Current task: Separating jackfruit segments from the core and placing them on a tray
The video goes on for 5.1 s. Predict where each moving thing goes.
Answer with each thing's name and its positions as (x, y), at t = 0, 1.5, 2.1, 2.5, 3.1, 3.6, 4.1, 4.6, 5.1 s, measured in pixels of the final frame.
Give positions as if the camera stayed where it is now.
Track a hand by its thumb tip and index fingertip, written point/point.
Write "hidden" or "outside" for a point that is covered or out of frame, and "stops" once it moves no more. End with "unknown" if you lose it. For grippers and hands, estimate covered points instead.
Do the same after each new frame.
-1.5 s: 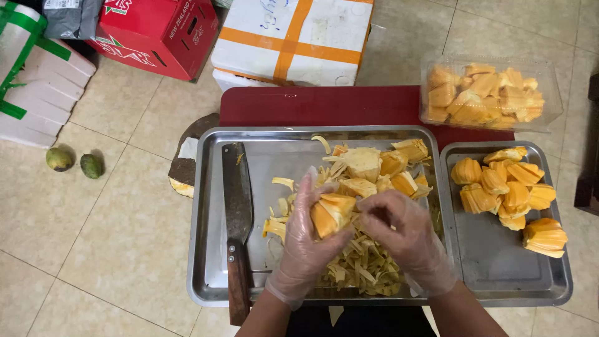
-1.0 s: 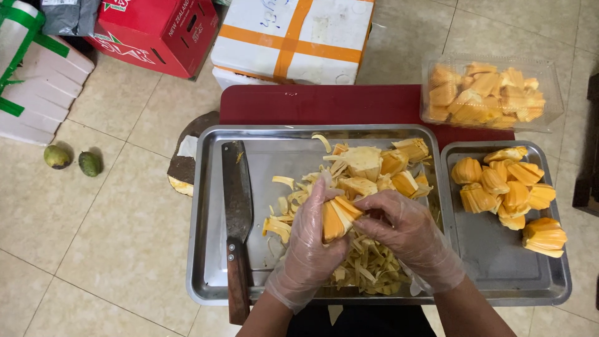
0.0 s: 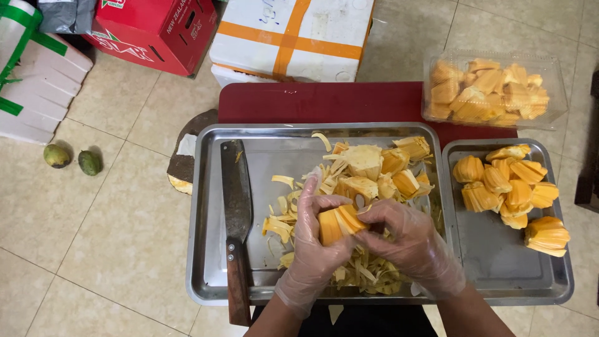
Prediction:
ridged orange jackfruit segment: (349, 219) (348, 215) (363, 214) (369, 206) (371, 201) (362, 217) (379, 196) (549, 183) (502, 225)
small smooth jackfruit segment: (329, 227) (328, 226) (331, 225) (335, 240) hidden hidden (325, 227) (322, 237) (327, 237)
left hand: (355, 232)/(315, 177) (349, 235)/(305, 179) (350, 241)/(309, 170) (335, 233)/(347, 226) (353, 220)/(350, 219) (346, 212)/(348, 204) (346, 215)/(347, 219) (330, 203)/(328, 212) (331, 210)/(337, 214)
right hand: (355, 234)/(363, 221) (353, 230)/(356, 205) (376, 218)/(360, 210) (380, 213)/(373, 196) (389, 208)/(375, 190) (375, 219)/(362, 207) (396, 202)/(384, 190) (547, 197)/(572, 186) (500, 239)/(511, 219)

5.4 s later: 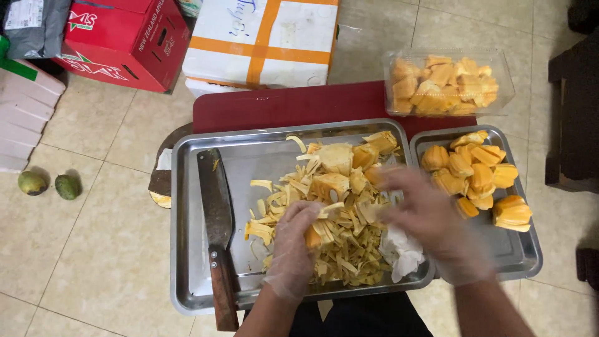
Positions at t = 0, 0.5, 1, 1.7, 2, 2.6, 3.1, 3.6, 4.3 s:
small smooth jackfruit segment: (313, 237) (299, 229) (298, 231) (304, 231) (303, 233) (313, 213) (305, 209) (297, 204) (298, 185)
flat jackfruit segment with pale fibers: (324, 231) (315, 225) (313, 229) (311, 221) (311, 223) (325, 205) (344, 190) (329, 205) (335, 210)
left hand: (318, 206)/(323, 214) (285, 198)/(300, 190) (292, 199)/(298, 188) (295, 204)/(293, 194) (294, 206)/(295, 196) (320, 211)/(315, 192) (302, 213)/(298, 184) (303, 209)/(296, 189) (295, 186)/(276, 151)
right hand: (376, 210)/(371, 181) (328, 223)/(328, 224) (337, 209)/(342, 211) (318, 234)/(316, 230) (325, 235)/(322, 235) (337, 216)/(336, 212) (358, 198)/(359, 188) (334, 218)/(337, 196) (327, 220)/(334, 222)

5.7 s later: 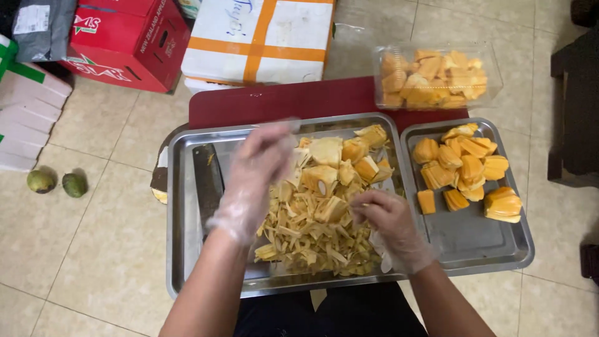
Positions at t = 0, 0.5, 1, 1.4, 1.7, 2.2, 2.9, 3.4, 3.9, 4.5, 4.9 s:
flat jackfruit segment with pale fibers: (331, 210) (335, 207) (343, 211) (327, 211) (329, 220) (326, 227) (331, 235) (331, 238) (334, 242) (314, 228) (317, 226)
left hand: (290, 141)/(291, 124) (331, 226)/(321, 216) (344, 225)/(327, 208) (321, 217)/(316, 216) (326, 226)/(326, 219) (324, 236)/(329, 221) (342, 240)/(342, 245) (336, 247)/(327, 251) (327, 253)/(318, 253) (313, 238)/(316, 227) (311, 235)/(314, 224)
right hand: (357, 210)/(347, 200) (339, 206)/(336, 191) (355, 202)/(361, 200) (336, 228)/(334, 210) (343, 231)/(340, 218) (357, 227)/(341, 218) (342, 232)/(335, 224) (342, 238)/(334, 226) (346, 238)/(335, 233) (370, 207)/(364, 213) (341, 232)/(334, 218)

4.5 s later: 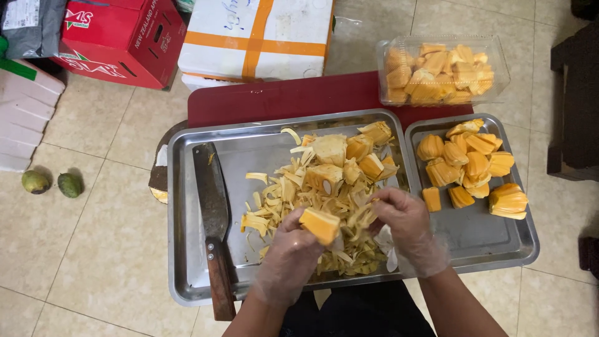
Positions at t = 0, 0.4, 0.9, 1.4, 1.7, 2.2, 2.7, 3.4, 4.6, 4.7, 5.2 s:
flat jackfruit segment with pale fibers: (320, 225) (323, 222) (329, 229) (331, 231) (331, 232) (340, 245) (330, 226) (335, 237) (335, 237) (335, 237) (330, 235)
left hand: (321, 235)/(323, 224) (317, 231)/(320, 220) (337, 242)/(332, 240) (335, 242)/(326, 244) (336, 242)/(324, 243) (341, 257)/(348, 244) (332, 232)/(323, 223) (334, 246)/(330, 229) (333, 246)/(331, 231) (334, 246)/(332, 230) (329, 250)/(329, 233)
right hand: (376, 202)/(370, 209) (348, 228)/(340, 214) (347, 233)/(343, 229) (350, 234)/(345, 229) (352, 233)/(345, 228) (361, 216)/(355, 216) (348, 237)/(346, 227) (348, 242)/(350, 240) (352, 237)/(354, 245) (352, 239)/(353, 243) (354, 233)/(353, 223)

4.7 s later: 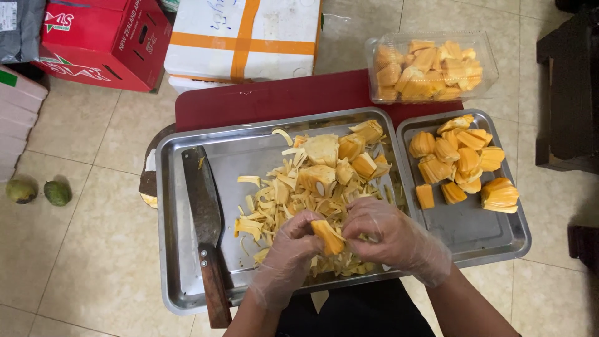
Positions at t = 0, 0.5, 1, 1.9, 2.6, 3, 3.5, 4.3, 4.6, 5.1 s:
flat jackfruit segment with pale fibers: (328, 237) (323, 234) (313, 222) (321, 227) (322, 195) (468, 162) (455, 181) stops
left hand: (326, 246)/(324, 230) (322, 250)/(320, 233) (317, 229)/(306, 225) (335, 228)/(305, 180) (321, 200)/(315, 171) (473, 166)/(476, 165) (385, 98)/(409, 88) (304, 221)/(314, 210) (294, 221)/(298, 214) (285, 215)/(275, 192)
right hand: (344, 238)/(345, 243) (347, 232)/(345, 222) (353, 209)/(362, 219) (336, 218)/(331, 210) (324, 219)/(337, 214) (347, 217)/(344, 199) (346, 212)/(344, 200) (373, 220)/(372, 188) (377, 182)/(377, 166) (371, 171)/(373, 145)

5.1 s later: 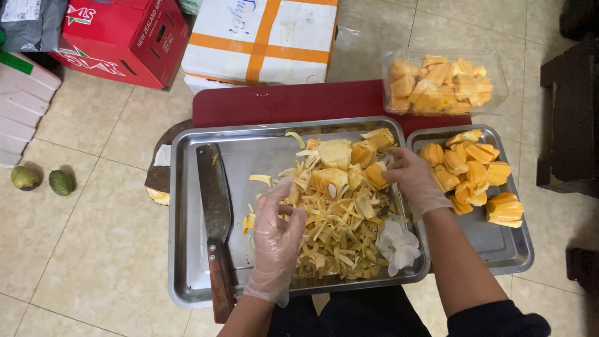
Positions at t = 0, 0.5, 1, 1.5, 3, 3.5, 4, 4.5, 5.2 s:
jackfruit segment with pointed fibrous tip: hidden hidden hidden (393, 191) (332, 229) (337, 227) (347, 241) (333, 233) (331, 226)
left hand: (302, 211)/(293, 188) (318, 220)/(321, 196) (327, 224)/(329, 204) (347, 218)/(346, 195) (340, 240)/(329, 213) (346, 239)/(332, 214) (337, 240)/(337, 227) (323, 239)/(323, 221) (334, 245)/(330, 217)
right hand: (382, 176)/(386, 151) (376, 182)/(377, 161) (394, 175)/(379, 161) (397, 204)/(390, 177) (348, 241)/(348, 220) (359, 241)/(351, 220) (382, 216)/(377, 219) (373, 215)/(370, 207) (350, 233)/(343, 203)

